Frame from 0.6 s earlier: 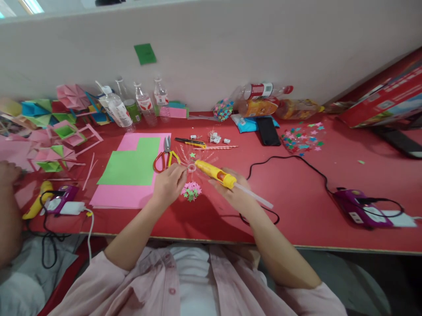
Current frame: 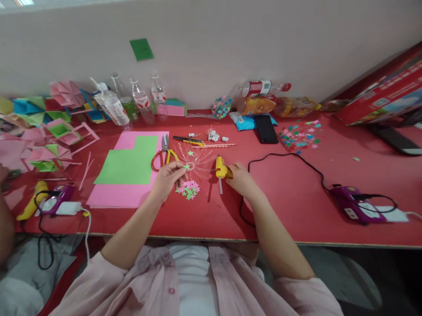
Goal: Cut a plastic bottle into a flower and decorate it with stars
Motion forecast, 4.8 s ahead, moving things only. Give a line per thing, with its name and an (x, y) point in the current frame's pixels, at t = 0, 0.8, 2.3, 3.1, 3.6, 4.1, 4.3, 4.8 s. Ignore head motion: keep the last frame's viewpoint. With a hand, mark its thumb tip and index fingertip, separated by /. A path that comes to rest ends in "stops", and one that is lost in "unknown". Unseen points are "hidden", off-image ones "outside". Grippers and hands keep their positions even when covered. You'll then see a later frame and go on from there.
yellow hot glue gun: (222, 169) (215, 158) stops
green paper star: (188, 167) (198, 172) (195, 161) (196, 160) (196, 160) (195, 161) (196, 161) hidden
left hand: (186, 168)/(185, 171) (197, 174)/(196, 178) (192, 166)/(195, 163) (191, 169)/(199, 165) (192, 169)/(199, 165) (196, 169)/(199, 166) (195, 165)/(198, 168) (194, 162)/(195, 169)
right hand: (231, 177)/(226, 172) (204, 173)/(202, 177) (200, 162)/(200, 165) stops

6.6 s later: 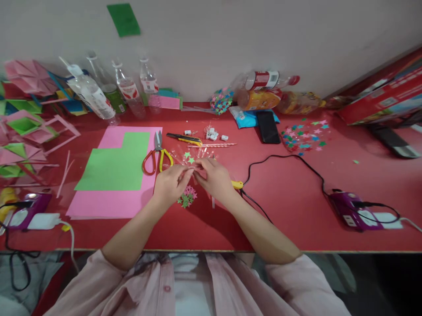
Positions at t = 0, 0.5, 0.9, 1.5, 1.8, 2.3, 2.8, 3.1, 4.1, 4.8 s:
clear plastic bottle flower: (190, 167) (192, 170) (191, 170) (192, 168) (192, 168) (194, 167) (193, 169) (193, 169) (187, 164) (176, 165)
green paper star: (191, 161) (195, 158) (192, 163) (196, 160) (196, 160) (198, 160) (198, 160) (198, 160) (204, 159) (185, 154)
left hand: (191, 171)/(190, 170) (169, 155)/(170, 152) (175, 157)/(172, 151) (177, 162)/(174, 153) (177, 162)/(175, 153) (190, 169)/(194, 159) (176, 161)/(180, 154) (156, 149)/(160, 149) (153, 148)/(167, 152) (175, 160)/(179, 160)
right hand: (195, 169)/(194, 167) (198, 167)/(198, 166) (195, 169)/(197, 170) (206, 161)/(204, 158) (216, 154)/(214, 152) (212, 163)/(197, 162) (221, 156)/(210, 152) (216, 154)/(212, 152) (206, 147)/(201, 148) (199, 145)/(197, 139)

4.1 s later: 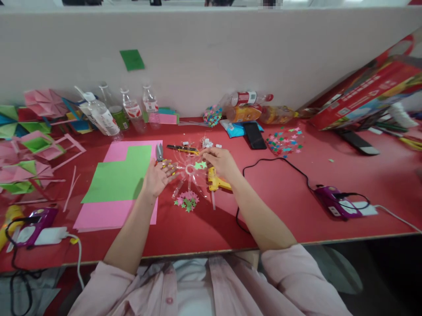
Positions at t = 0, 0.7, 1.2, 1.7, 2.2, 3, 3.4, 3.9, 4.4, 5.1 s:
clear plastic bottle flower: (190, 169) (180, 171) (179, 168) stops
green paper star: (203, 165) (186, 161) (183, 156) (185, 157) (182, 156) (182, 157) (181, 157) (182, 159) (182, 159) (173, 157)
left hand: (157, 158)/(170, 161) (177, 168)/(181, 167) (174, 164)/(179, 163) (175, 167)/(178, 165) (174, 165)/(177, 164) stops
right hand: (204, 154)/(199, 156) (199, 152)/(196, 148) (191, 164)/(189, 162) (190, 164)/(185, 165) (189, 167)/(184, 167) (188, 168)/(183, 170) (188, 169)/(182, 175) (190, 169)/(185, 166) (185, 172)/(185, 173) (185, 176)/(187, 182)

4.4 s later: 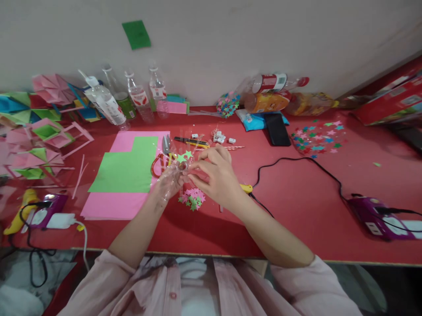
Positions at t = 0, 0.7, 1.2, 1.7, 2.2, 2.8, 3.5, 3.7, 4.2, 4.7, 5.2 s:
clear plastic bottle flower: (183, 167) (182, 166) (182, 171) (183, 172) (184, 170) (182, 170) (181, 167) (179, 167) (178, 172) stops
green paper star: (189, 154) (179, 152) (187, 160) (191, 162) (191, 160) (188, 161) (181, 152) (180, 150) (175, 156) (180, 160) (179, 161)
left hand: (178, 161)/(182, 159) (177, 161)/(182, 160) (179, 162)/(183, 162) (181, 162)/(182, 165) (180, 162)/(181, 164) (178, 165)/(183, 164) (178, 164)/(185, 160) (179, 160)/(183, 164) (180, 161)/(176, 171) (176, 159)/(176, 172) (184, 165)/(180, 172)
right hand: (190, 171)/(190, 171) (191, 174)/(193, 181) (192, 175)/(192, 175) (192, 174)/(194, 180) (193, 172)/(194, 179) (193, 176)/(193, 178) (214, 155)/(209, 155) (214, 156)/(209, 157) (200, 169)/(195, 171) (195, 174)/(190, 173) (194, 174)/(189, 168)

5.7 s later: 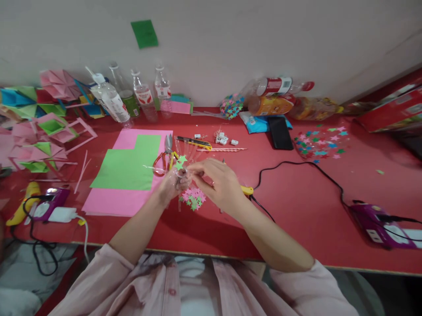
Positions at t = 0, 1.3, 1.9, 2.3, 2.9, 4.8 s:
right hand: (195, 174)/(186, 172) (192, 178)/(186, 182) (199, 175)/(191, 174) (197, 175)/(195, 172) (197, 174)/(196, 174) (191, 179)/(182, 179)

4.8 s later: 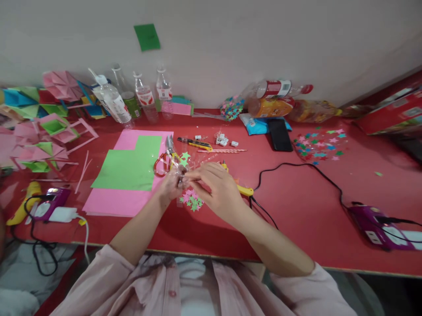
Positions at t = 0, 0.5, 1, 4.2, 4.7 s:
right hand: (192, 180)/(184, 180) (191, 179)/(186, 182) (195, 177)/(185, 171) (188, 180)/(188, 181) (189, 181)/(188, 180)

